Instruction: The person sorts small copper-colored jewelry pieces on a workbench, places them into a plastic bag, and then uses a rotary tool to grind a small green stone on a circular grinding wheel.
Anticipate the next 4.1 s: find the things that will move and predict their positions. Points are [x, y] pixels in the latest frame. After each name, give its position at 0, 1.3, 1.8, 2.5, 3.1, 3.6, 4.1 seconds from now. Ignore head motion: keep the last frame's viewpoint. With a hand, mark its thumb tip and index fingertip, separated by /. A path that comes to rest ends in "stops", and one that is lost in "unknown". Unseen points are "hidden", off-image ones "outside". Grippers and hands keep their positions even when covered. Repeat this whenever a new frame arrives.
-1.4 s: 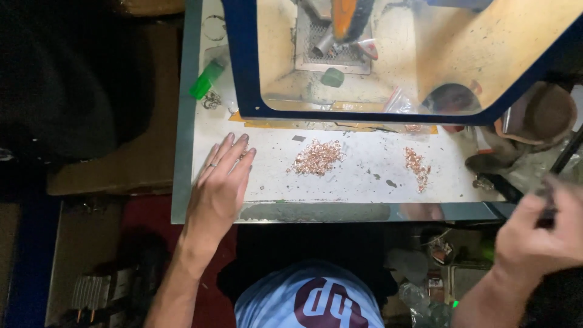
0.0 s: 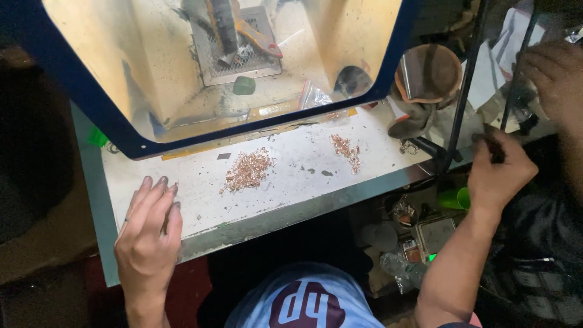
crumpled clear plastic bag: hidden [520, 57] [509, 72] [537, 88] [485, 83] [489, 65] outside
small clear plastic pouch: [416, 73] [416, 73] [416, 73] [416, 73] [416, 73] [411, 64] [428, 59]
left hand: [173, 205]/[172, 190] [169, 199]/[171, 188] [165, 198]/[171, 190] [157, 199]/[166, 194] [338, 166]/[370, 141] [414, 71]/[395, 53] [406, 101]/[431, 61]
right hand: [484, 137]/[488, 128] [546, 78]/[537, 78] [513, 90]/[507, 94] [543, 120]/[542, 108] [487, 92]/[495, 89] [475, 88]/[490, 71] [577, 105]/outside

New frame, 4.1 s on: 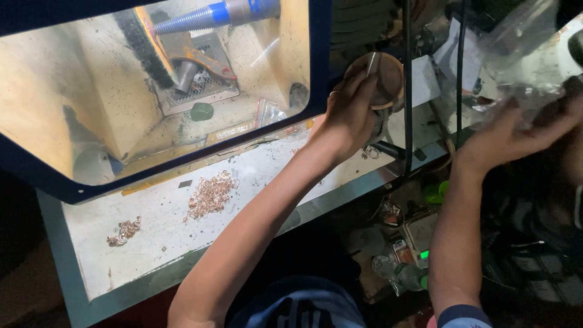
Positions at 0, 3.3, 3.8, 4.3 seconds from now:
crumpled clear plastic bag: [519, 64] hidden hidden [436, 93]
flat clear plastic bag: hidden outside [33, 160] [32, 159]
left hand: [361, 112]/[379, 73] outside [87, 201]/[69, 183] [28, 278]/[21, 265]

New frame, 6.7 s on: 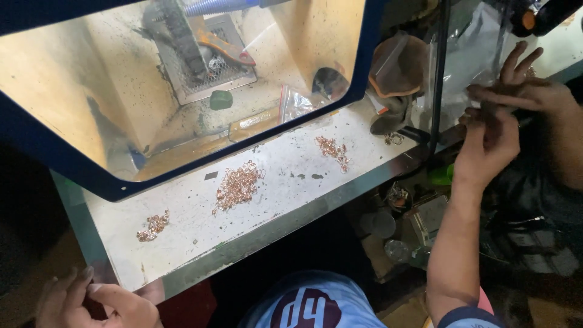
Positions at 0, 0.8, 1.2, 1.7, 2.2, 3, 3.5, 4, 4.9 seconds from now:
large clear zip bag: [469, 68] [519, 96] [388, 219] [318, 238] [313, 245] [317, 268] [517, 140] [461, 47] [462, 74]
left hand: [83, 290]/[83, 281] [87, 311]/[104, 301] [310, 271]/[305, 215] [277, 254]/[264, 231] [283, 263]/[276, 252] [286, 280]/[299, 262] [277, 263]/[290, 236] [249, 269]/[262, 255] [242, 280]/[252, 270]
right hand: [474, 117]/[480, 104] [510, 128]/[517, 118] [390, 256]/[398, 239] [354, 231]/[360, 225] [346, 242]/[335, 227] [327, 271]/[317, 259] [540, 167]/[561, 173] [463, 73]/[459, 64] [464, 76]/[467, 82]

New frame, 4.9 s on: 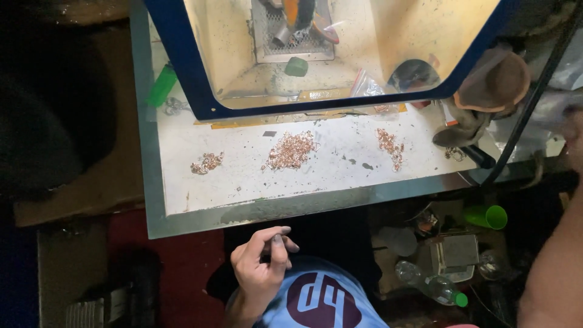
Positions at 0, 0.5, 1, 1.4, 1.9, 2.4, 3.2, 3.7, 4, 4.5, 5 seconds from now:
stack of small zip bags: hidden hidden hidden [326, 223] [315, 223] [348, 204] [554, 116] hidden hidden hidden hidden
small zip bag with red seal: hidden hidden hidden hidden [280, 211] [277, 211] [290, 229] [297, 242] [298, 256] [294, 242] [269, 239]
left hand: [277, 235]/[287, 230] [267, 232]/[278, 225] [272, 229]/[281, 219] [318, 234]/[310, 211] [272, 217]/[281, 227] [252, 213]/[278, 204] [274, 224]/[276, 218] [287, 224]/[291, 214] [301, 265]/[288, 251] [298, 273]/[284, 276] [278, 259]/[276, 260]

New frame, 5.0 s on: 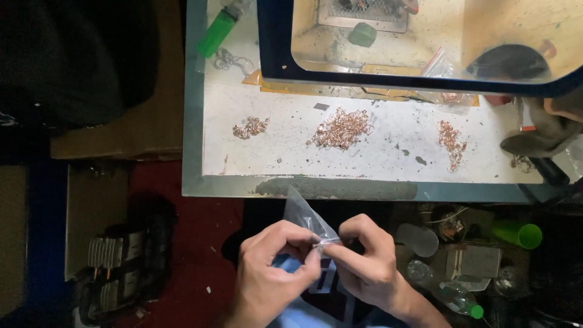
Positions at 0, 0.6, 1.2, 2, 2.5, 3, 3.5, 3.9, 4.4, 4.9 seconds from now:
small zip bag with red seal: [308, 221] [313, 248] [272, 206] [281, 190] [328, 164] [340, 157] [351, 153] [349, 150] [343, 151] [320, 152]
large pile of copper jewelry pieces: [341, 128] [341, 128] [349, 135] [360, 141] [351, 144] [375, 135] [363, 143] [358, 143] [343, 148] [312, 152]
left hand: [315, 244]/[315, 246] [317, 223]/[329, 205] [297, 181]/[285, 184] [306, 159]/[297, 158] [332, 146]/[331, 138] [343, 148]/[345, 131] [370, 153]/[355, 128] [360, 151]/[354, 123] [374, 153]/[353, 124] [348, 142]/[333, 125]
right hand: [334, 248]/[326, 243] [323, 241]/[323, 235] [338, 149]/[339, 134] [390, 138]/[389, 129] [359, 152]/[343, 144] [375, 147]/[371, 132] [373, 160]/[366, 144] [362, 165]/[357, 140] [399, 139]/[399, 125] [363, 157]/[361, 124]

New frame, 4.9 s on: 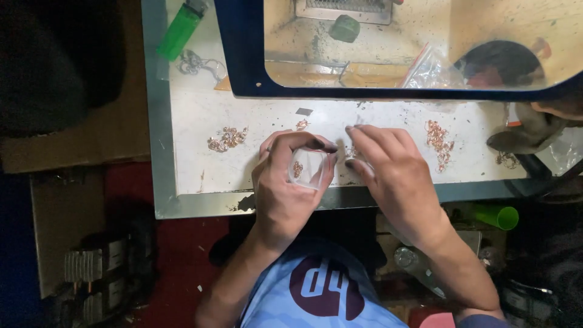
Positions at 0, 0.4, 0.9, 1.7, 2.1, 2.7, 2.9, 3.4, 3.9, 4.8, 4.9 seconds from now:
small zip bag with red seal: [307, 169] [320, 171] [339, 171] [336, 158] [329, 175] [331, 184] [332, 184] [329, 204] [379, 187] [389, 180] [392, 184]
large pile of copper jewelry pieces: [298, 169] hidden hidden hidden hidden hidden hidden [325, 195] [370, 186] [376, 177] [378, 179]
left hand: [337, 155]/[319, 139] [334, 160]/[331, 147] [351, 165]/[347, 150] [340, 168]/[343, 101] [308, 175]/[304, 165] [308, 185]/[303, 165] [307, 182]/[296, 152] [310, 218]/[310, 207] [268, 186]/[263, 181] [238, 163]/[242, 125] [241, 167]/[245, 128]
right hand: [352, 164]/[349, 130] [352, 163]/[352, 159] [366, 173]/[372, 161] [343, 167]/[349, 131] [349, 168]/[355, 148] [353, 183]/[372, 156] [356, 184]/[371, 156] [343, 219]/[360, 192] [402, 187]/[434, 176] [410, 186]/[435, 184] [417, 190]/[442, 190]

